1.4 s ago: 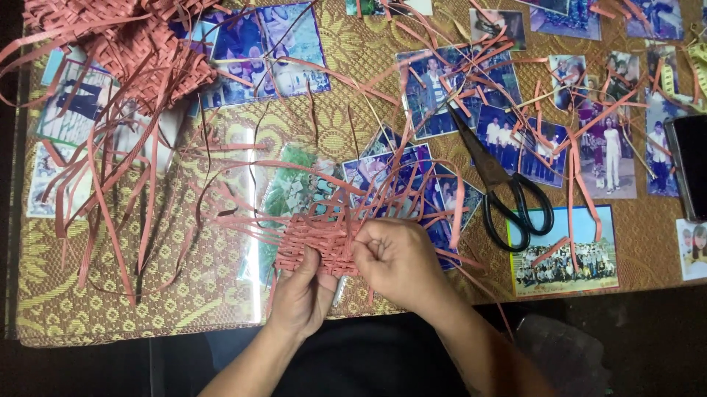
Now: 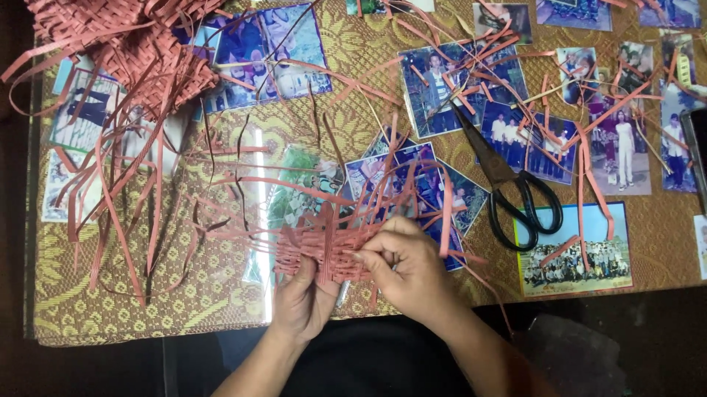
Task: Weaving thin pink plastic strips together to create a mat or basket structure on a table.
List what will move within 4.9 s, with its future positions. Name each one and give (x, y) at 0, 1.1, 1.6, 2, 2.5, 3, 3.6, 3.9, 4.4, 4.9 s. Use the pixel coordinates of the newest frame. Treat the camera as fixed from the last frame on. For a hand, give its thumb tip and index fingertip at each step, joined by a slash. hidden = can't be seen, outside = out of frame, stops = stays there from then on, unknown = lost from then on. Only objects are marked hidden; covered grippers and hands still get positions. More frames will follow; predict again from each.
pink woven mat in progress: (325, 253) (331, 245) (334, 247) (335, 250) (347, 256) (351, 250) (351, 250) (352, 250) (350, 251) (346, 251)
left hand: (310, 253)/(327, 223) (314, 246)/(334, 222) (321, 250)/(331, 225) (330, 254)/(330, 252) (344, 287)/(382, 299) (346, 251)/(340, 241) (340, 245)/(330, 244) (341, 245)/(327, 253) (337, 246)/(325, 258) (324, 240)/(318, 256)
right hand: (357, 255)/(366, 263) (368, 256)/(362, 252) (372, 248)/(380, 260) (371, 253)/(377, 264) (367, 238)/(359, 235) (368, 243)/(365, 236) (361, 241)/(362, 236) (387, 226)/(385, 221) (367, 242)/(373, 235) (366, 240)/(364, 236)

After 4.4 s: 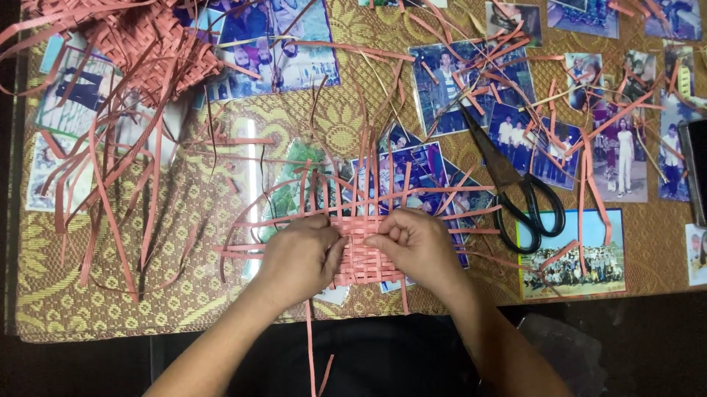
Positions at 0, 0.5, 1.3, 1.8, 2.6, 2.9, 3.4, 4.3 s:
pink woven mat in progress: (356, 250) (352, 251) (349, 252) (348, 257) (350, 268) (347, 270) (352, 267) (346, 255)
left hand: (342, 245)/(329, 257) (331, 239)/(323, 255) (302, 301)/(296, 301) (327, 237)/(330, 236) (335, 259)/(348, 251) (332, 258)/(345, 249) (320, 254)/(337, 247) (298, 261)/(302, 237)
right hand: (373, 242)/(380, 235) (373, 240)/(371, 236) (352, 243)/(347, 240) (354, 248)/(348, 249) (362, 259)/(370, 269) (357, 261)/(370, 273) (356, 261)/(358, 261) (341, 294)/(357, 250)

